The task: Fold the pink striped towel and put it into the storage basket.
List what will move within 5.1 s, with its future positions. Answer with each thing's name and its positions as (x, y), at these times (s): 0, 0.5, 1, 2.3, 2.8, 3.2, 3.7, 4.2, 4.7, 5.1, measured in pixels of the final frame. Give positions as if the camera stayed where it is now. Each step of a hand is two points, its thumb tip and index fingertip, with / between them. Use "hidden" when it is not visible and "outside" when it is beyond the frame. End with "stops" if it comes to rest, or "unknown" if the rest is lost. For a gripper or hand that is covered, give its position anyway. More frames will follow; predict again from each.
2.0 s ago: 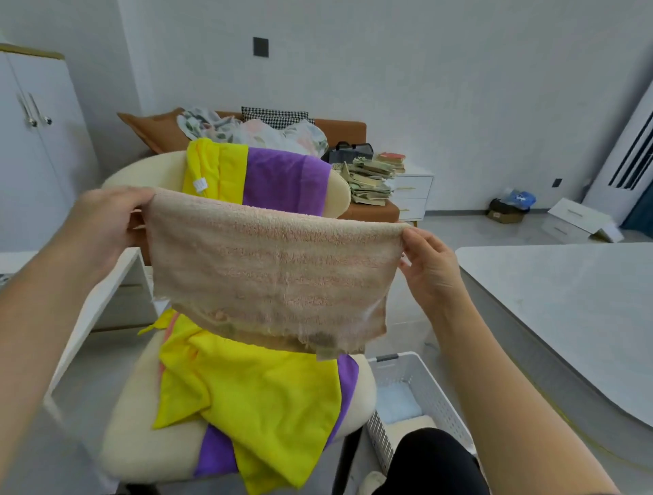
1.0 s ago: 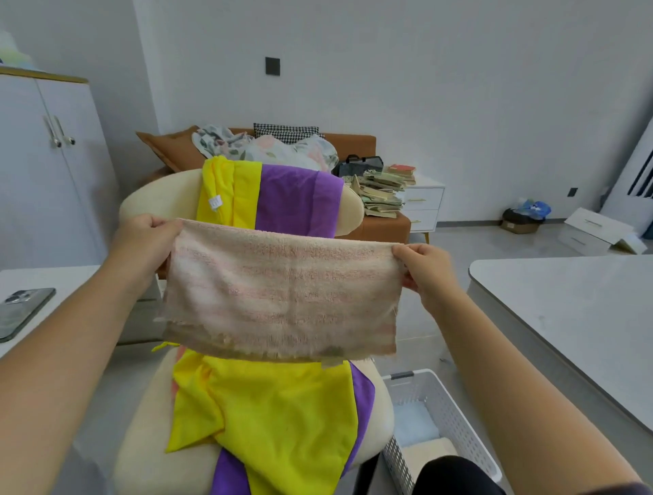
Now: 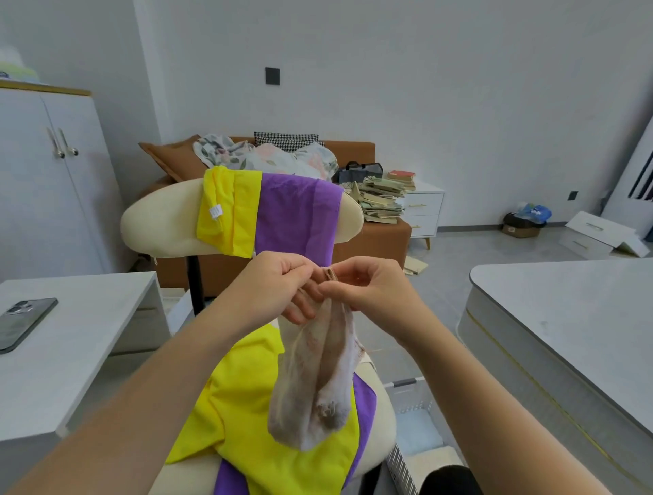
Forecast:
pink striped towel: (316, 369) (332, 343) (321, 295) (337, 342) (321, 336) (338, 331) (319, 330) (325, 347) (291, 362) (281, 369)
left hand: (309, 264)/(329, 280) (307, 322)/(313, 283) (293, 244)/(295, 241) (312, 319)/(308, 319) (248, 328)/(228, 337) (297, 290)/(294, 274) (278, 261)/(282, 254) (279, 253)/(291, 266) (261, 290)/(268, 297) (254, 318)/(254, 326)
right hand: (317, 288)/(319, 279) (354, 264)/(350, 255) (388, 257)/(383, 251) (363, 266)/(362, 264) (383, 270)/(379, 271) (343, 270)/(339, 265) (366, 277)/(366, 274) (359, 256)/(351, 264) (330, 292)/(323, 300) (314, 330)/(311, 343)

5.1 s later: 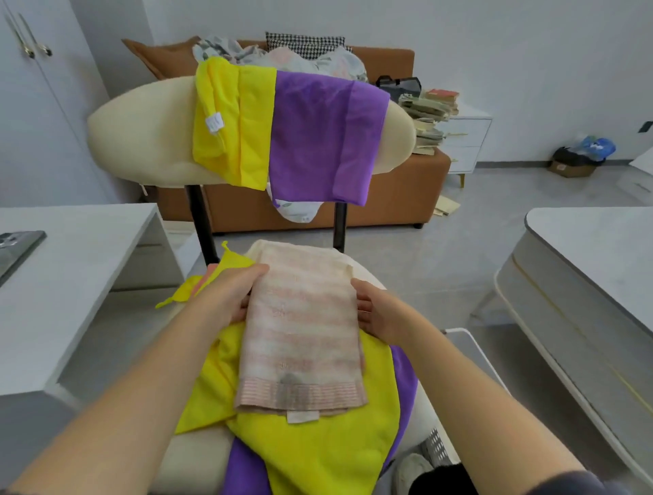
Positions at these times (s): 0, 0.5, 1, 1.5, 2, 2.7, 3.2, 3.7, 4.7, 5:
pink striped towel: (303, 329) (305, 333) (320, 295) (316, 322) (315, 330) (351, 305) (494, 369) (472, 414) (456, 364) (448, 374)
left hand: (270, 267)/(270, 277) (268, 298)/(274, 300) (259, 298)/(275, 293) (255, 291)/(265, 280) (261, 287)/(270, 288) (308, 273)/(304, 277) (453, 357)/(434, 333) (442, 400)/(426, 379) (447, 384)/(434, 368) (445, 335)/(446, 323)
right hand: (344, 284)/(340, 298) (343, 310)/(336, 304) (358, 303)/(351, 294) (363, 297)/(351, 280) (362, 299)/(356, 293) (391, 273)/(385, 276) (524, 353)/(517, 362) (496, 400)/(492, 397) (476, 377)/(464, 360) (479, 338)/(464, 323)

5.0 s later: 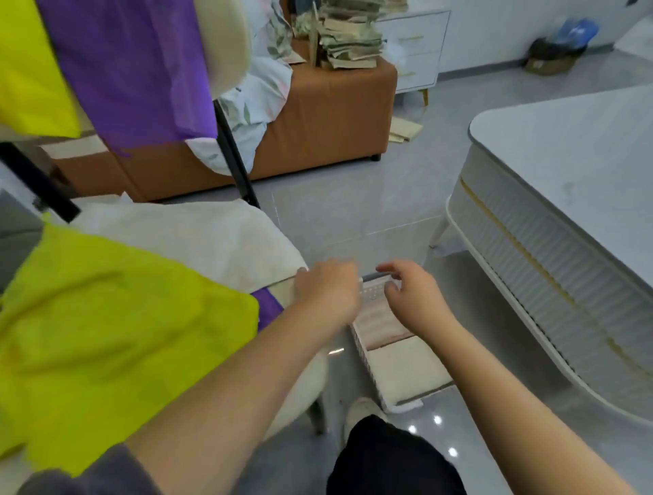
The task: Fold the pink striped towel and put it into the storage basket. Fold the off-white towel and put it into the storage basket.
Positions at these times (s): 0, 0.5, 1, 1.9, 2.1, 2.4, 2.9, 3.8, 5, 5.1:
yellow cloth: (107, 327) (199, 355) (164, 333) (13, 7) outside outside stops
off-white towel with red lettering: (199, 240) (199, 240) (199, 240) (199, 240) (199, 240) (199, 240) (185, 248) (162, 252) (153, 256) (150, 255)
left hand: (344, 285)/(351, 269) (124, 319)/(153, 278) (21, 224)/outside outside outside (51, 192)/(52, 166) (121, 317)/(133, 318) (122, 293)/(120, 260) (104, 286)/(97, 289) (63, 286)/(77, 296)
right hand: (390, 281)/(376, 264) (208, 304)/(205, 281) (141, 218)/(157, 225) outside outside (88, 162)/(80, 114) (177, 292)/(153, 270) (153, 259)/(134, 261) (141, 275)/(128, 271) (112, 296)/(131, 291)

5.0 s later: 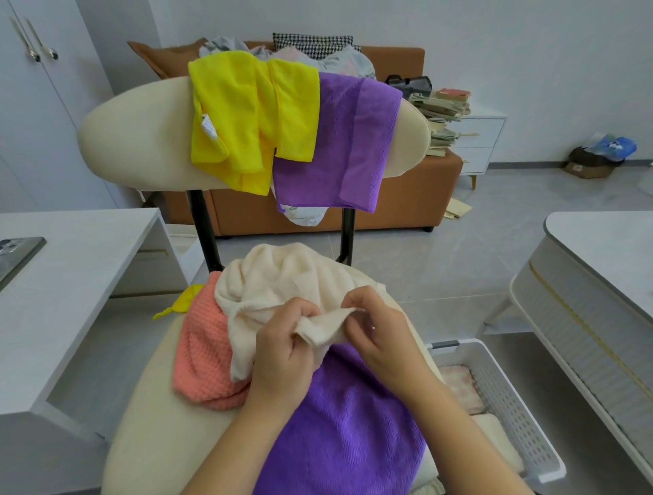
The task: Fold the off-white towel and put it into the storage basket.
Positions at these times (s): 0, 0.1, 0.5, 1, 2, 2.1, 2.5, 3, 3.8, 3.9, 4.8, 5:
off-white towel with red lettering: (291, 296) (290, 295) (292, 310) (298, 315) (302, 317) (300, 321) (306, 306) (352, 84) hidden outside (331, 414) (328, 434)
left hand: (314, 322)/(321, 325) (294, 317)/(306, 327) (241, 289)/(246, 299) (250, 299)/(252, 295) (302, 322)/(282, 311) (299, 323)/(273, 311) (246, 229)/(243, 228) outside unknown
right hand: (344, 319)/(342, 315) (325, 331)/(337, 330) (364, 314)/(363, 317) (375, 312)/(377, 317) (373, 320)/(381, 318) (388, 328)/(389, 325) (464, 238)/(453, 252) outside unknown

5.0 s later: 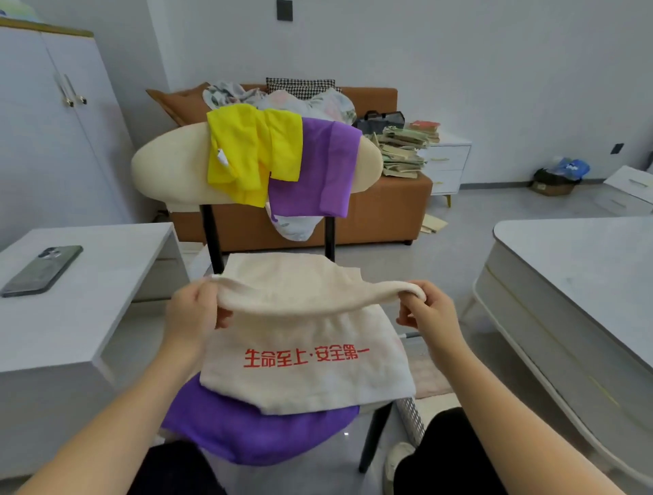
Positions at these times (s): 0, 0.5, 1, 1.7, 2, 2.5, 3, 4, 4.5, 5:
off-white towel with red lettering: (304, 329) (305, 330) (291, 322) (283, 321) (284, 320) (285, 320) (283, 311) (291, 300) (292, 296) (295, 284)
left hand: (207, 286)/(225, 298) (265, 346)/(247, 331) (356, 337)/(356, 332) (331, 307)/(341, 302) (338, 304)/(347, 314) (346, 304)/(355, 306) (335, 312)/(339, 319) (235, 318)/(231, 329) (218, 292)/(226, 297) (288, 309)/(293, 301)
right hand: (404, 295)/(397, 297) (392, 352)/(385, 352) (377, 318)/(369, 315) (352, 312)/(356, 318) (348, 296)/(347, 299) (352, 296)/(355, 294) (360, 288)/(359, 277) (390, 282)/(390, 278) (392, 281)/(392, 278) (304, 306)/(301, 295)

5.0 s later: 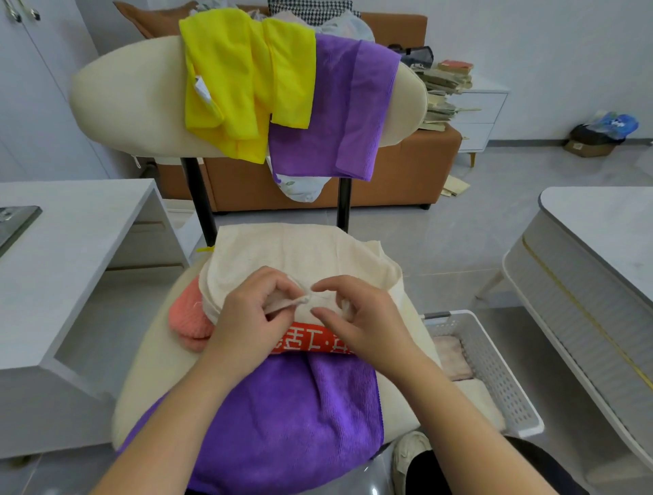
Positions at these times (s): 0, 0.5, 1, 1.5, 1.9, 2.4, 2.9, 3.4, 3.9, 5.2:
off-white towel with red lettering: (304, 276) (299, 273) (297, 273) (299, 282) (311, 294) (327, 264) (334, 165) (317, 262) (291, 309) (294, 366)
left hand: (293, 307)/(301, 300) (308, 294)/(312, 285) (301, 294)/(309, 279) (294, 305)/(300, 281) (253, 304)/(255, 298) (158, 227)/(149, 228) outside outside outside/(45, 26) (143, 442)/(156, 429)
right hand: (315, 307)/(312, 291) (308, 292)/(309, 300) (303, 296)/(307, 303) (345, 288)/(343, 300) (427, 315)/(413, 305) (500, 215)/(494, 220) outside (627, 5)/(576, 56) (561, 29)/(530, 64) (447, 402)/(449, 406)

